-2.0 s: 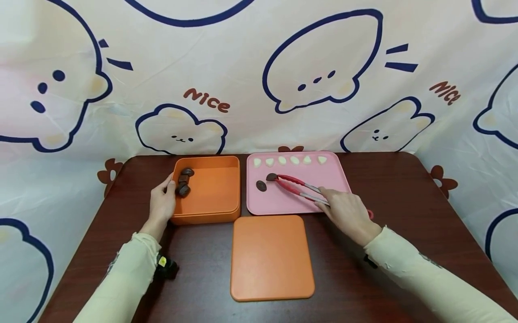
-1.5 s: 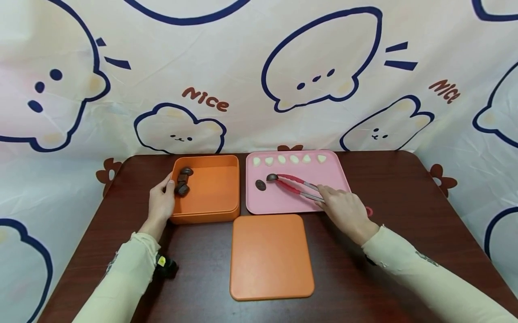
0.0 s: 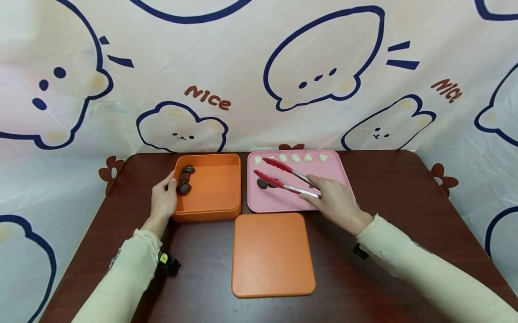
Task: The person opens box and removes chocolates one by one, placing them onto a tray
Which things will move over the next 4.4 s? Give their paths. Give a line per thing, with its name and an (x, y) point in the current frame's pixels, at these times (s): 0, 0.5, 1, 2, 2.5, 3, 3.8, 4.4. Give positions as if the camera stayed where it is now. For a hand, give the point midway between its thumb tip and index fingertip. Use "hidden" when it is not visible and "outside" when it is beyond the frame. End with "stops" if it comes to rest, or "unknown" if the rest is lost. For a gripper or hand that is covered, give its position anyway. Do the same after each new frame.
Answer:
red-tipped metal tongs: (295, 180) (272, 184) (254, 186) (220, 190) (216, 191) (219, 189) (237, 187) (261, 185)
oval dark chocolate: (185, 188) (185, 188) (185, 188) (185, 188) (185, 188) (187, 184) (201, 179) (224, 173)
right hand: (296, 189) (272, 191) (257, 195) (225, 196) (218, 196) (221, 194) (242, 194) (266, 192)

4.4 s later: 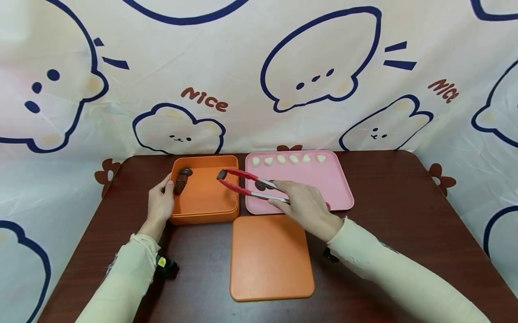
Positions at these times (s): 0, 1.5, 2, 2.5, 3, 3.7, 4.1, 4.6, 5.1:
red-tipped metal tongs: (259, 187) (322, 192) (319, 191) (319, 190) (316, 188) (320, 183) stops
oval dark chocolate: (222, 175) (288, 182) (287, 182) (286, 182) (285, 182) (284, 181) (288, 180) (287, 183) (284, 184)
right hand: (264, 194) (329, 203) (327, 202) (325, 201) (323, 199) (322, 187) (326, 187) (327, 196) (323, 190)

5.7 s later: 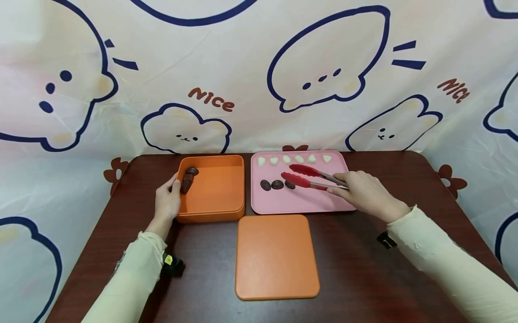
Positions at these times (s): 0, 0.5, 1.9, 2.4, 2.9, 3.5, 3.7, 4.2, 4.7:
red-tipped metal tongs: (324, 180) (295, 175) (212, 187) (219, 187) (216, 190) (223, 186) (229, 187) (243, 187) (271, 185)
rectangular dark chocolate: (185, 187) (185, 187) (185, 187) (192, 186) (191, 187) (195, 180) (199, 180) (211, 178) (236, 171)
right hand: (326, 190) (297, 185) (216, 194) (225, 195) (220, 197) (229, 195) (234, 196) (248, 195) (275, 192)

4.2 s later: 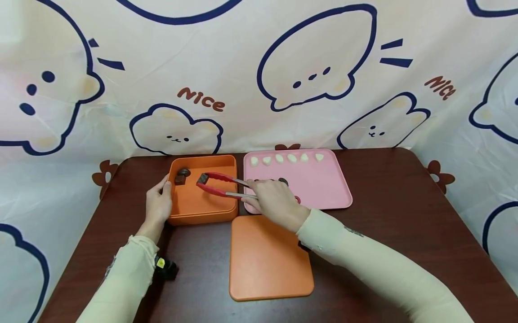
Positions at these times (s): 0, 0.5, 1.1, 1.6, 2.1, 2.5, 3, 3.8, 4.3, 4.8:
red-tipped metal tongs: (236, 188) (263, 185) (304, 187) (327, 190) (330, 195) (330, 191) (316, 185) (279, 185) (262, 188) (247, 189)
rectangular dark chocolate: (203, 179) (228, 172) (270, 170) (294, 172) (298, 180) stops
right hand: (241, 196) (267, 191) (308, 191) (331, 195) (333, 201) (334, 196) (319, 195) (283, 191) (265, 194) (250, 195)

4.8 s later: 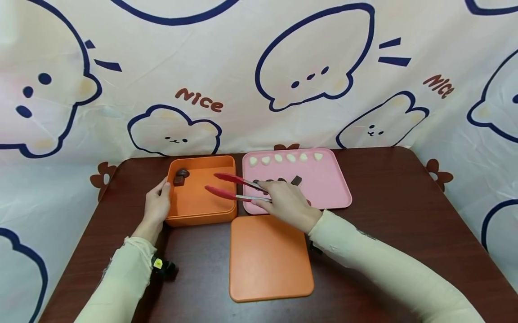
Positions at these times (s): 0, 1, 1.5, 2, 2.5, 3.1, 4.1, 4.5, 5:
red-tipped metal tongs: (246, 189) (215, 185) (207, 184) (206, 185) (206, 185) (210, 184) (232, 190) (236, 193) (240, 195)
square brown chocolate: (179, 180) (179, 180) (179, 180) (179, 180) (178, 182) (182, 180) (196, 182) (200, 185) (203, 186)
right hand: (249, 195) (220, 192) (212, 190) (209, 190) (209, 191) (214, 190) (235, 195) (240, 199) (245, 201)

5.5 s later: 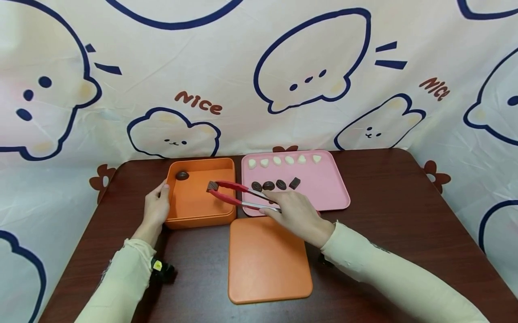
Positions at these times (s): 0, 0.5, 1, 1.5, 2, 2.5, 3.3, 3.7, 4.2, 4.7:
red-tipped metal tongs: (252, 197) (275, 196) (303, 196) (322, 193) (337, 193) (343, 196) (339, 199) (341, 197) (332, 193) (313, 189)
square brown chocolate: (213, 186) (237, 182) (265, 180) (285, 176) (302, 175) (310, 179) (308, 184) stops
right hand: (256, 202) (278, 202) (306, 203) (328, 201) (342, 200) (346, 202) (344, 206) (345, 205) (336, 199) (315, 196)

